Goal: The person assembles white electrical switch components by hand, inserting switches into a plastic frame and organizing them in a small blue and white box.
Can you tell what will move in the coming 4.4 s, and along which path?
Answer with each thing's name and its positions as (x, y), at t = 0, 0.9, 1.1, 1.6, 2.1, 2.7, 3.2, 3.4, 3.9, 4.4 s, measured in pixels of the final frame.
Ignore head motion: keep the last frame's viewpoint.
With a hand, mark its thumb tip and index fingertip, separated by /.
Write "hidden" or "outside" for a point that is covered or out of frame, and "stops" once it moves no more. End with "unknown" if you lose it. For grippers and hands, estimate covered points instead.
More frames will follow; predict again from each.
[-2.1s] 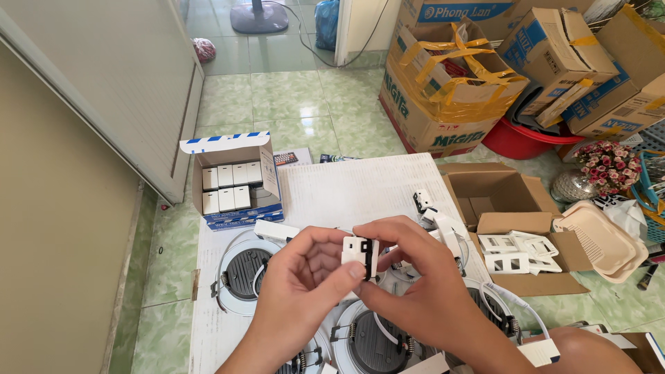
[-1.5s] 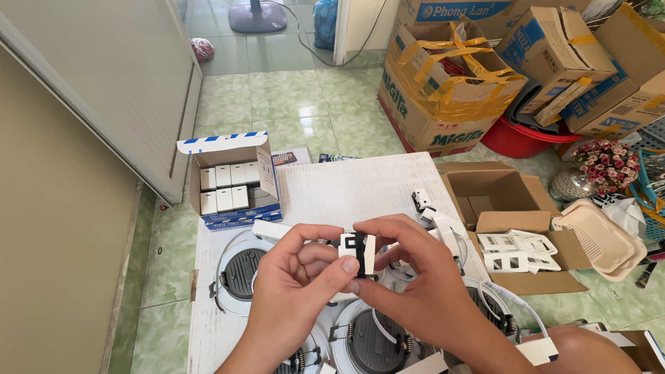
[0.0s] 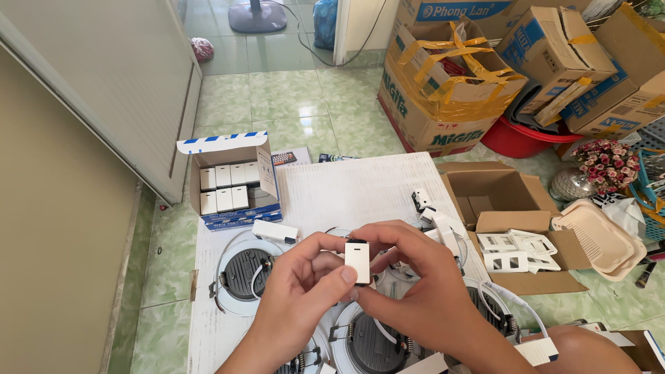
white and black switch module: (357, 262) (350, 266) (355, 257) (339, 243) (250, 188) (253, 190) stops
white and black switch module: (421, 198) (421, 198) (421, 198) (421, 198) (421, 198) (421, 198) (421, 198) (421, 198) (418, 193) (359, 221)
left hand: (352, 272)/(350, 255) (346, 263)/(348, 257) (351, 272)/(354, 254) (336, 262)/(333, 241) (175, 202)/(178, 196) (209, 223)/(199, 205) (222, 224)/(209, 240) (232, 226)/(220, 248) (279, 241)/(262, 263) (336, 253)/(330, 233)
right hand: (354, 284)/(350, 239) (337, 293)/(342, 243) (358, 283)/(350, 236) (348, 267)/(336, 220) (259, 201)/(248, 174) (257, 209)/(257, 185) (254, 166)/(249, 155) (328, 131)/(318, 127) (410, 200)/(412, 189) (363, 226)/(351, 204)

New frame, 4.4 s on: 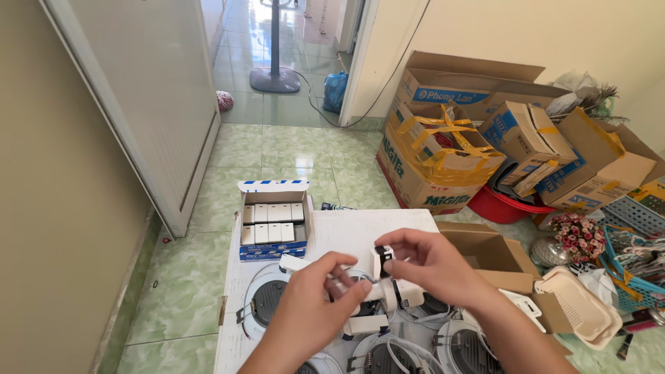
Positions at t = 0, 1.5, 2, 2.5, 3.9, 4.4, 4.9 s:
white and black switch module: (383, 261) (380, 279) (388, 284) (390, 286) (390, 284) (386, 286) (391, 290)
left hand: (368, 285)/(360, 269) (387, 302)/(377, 248) (395, 307)/(384, 257) (395, 308)/(383, 256) (397, 307)/(387, 264) (394, 311)/(385, 266) (398, 311)/(393, 270)
right hand: (385, 266)/(375, 247) (392, 302)/(387, 275) (393, 300)/(382, 266) (389, 307)/(383, 272) (391, 305)/(384, 272) (389, 308)/(382, 270) (390, 303)/(383, 283)

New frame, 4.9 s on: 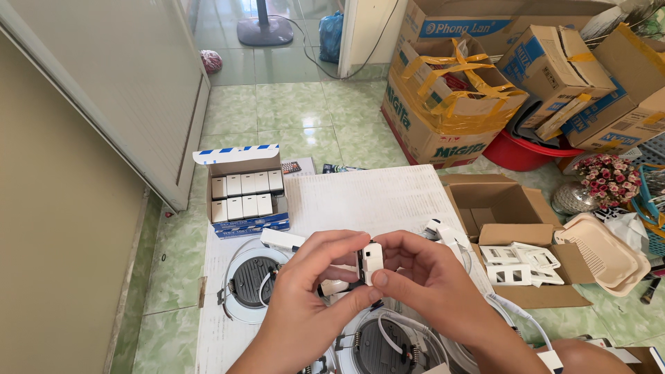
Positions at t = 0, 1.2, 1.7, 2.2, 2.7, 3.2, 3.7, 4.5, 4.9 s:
left hand: (379, 287)/(371, 241) (377, 285)/(371, 243) (370, 282)/(363, 239) (372, 287)/(366, 238) (362, 275)/(358, 242) (356, 269)/(358, 245) (354, 264)/(355, 246) (357, 268)/(357, 243) (364, 274)/(356, 245)
right hand: (374, 276)/(367, 252) (373, 277)/(366, 247) (366, 285)/(365, 243) (365, 289)/(367, 244) (362, 288)/(363, 241) (356, 293)/(361, 242) (365, 288)/(364, 241) (359, 283)/(359, 240) (364, 284)/(351, 240)

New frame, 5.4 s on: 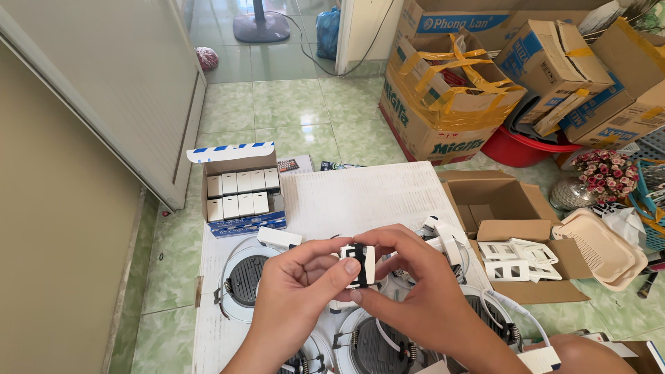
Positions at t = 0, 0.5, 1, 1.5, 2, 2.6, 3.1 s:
left hand: (353, 266)/(354, 244) (349, 259)/(349, 253) (346, 259)/(354, 260) (351, 271)/(351, 263) (345, 261)/(351, 266) (355, 279)/(352, 259) (353, 279)/(345, 259)

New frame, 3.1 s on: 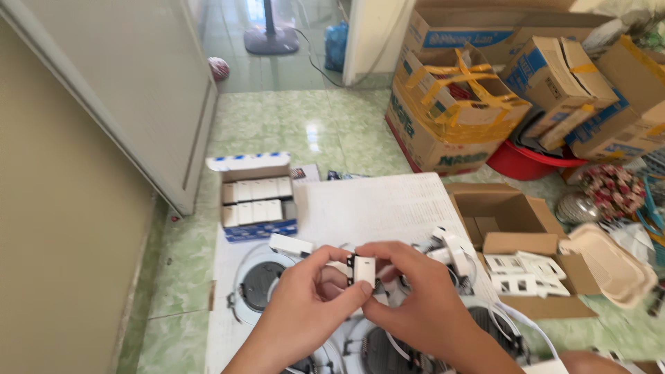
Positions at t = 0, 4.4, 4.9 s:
small blue and white box: (257, 203) (263, 189) (265, 206)
left hand: (365, 286)/(357, 268) (300, 217)/(287, 195) (266, 214)/(265, 214)

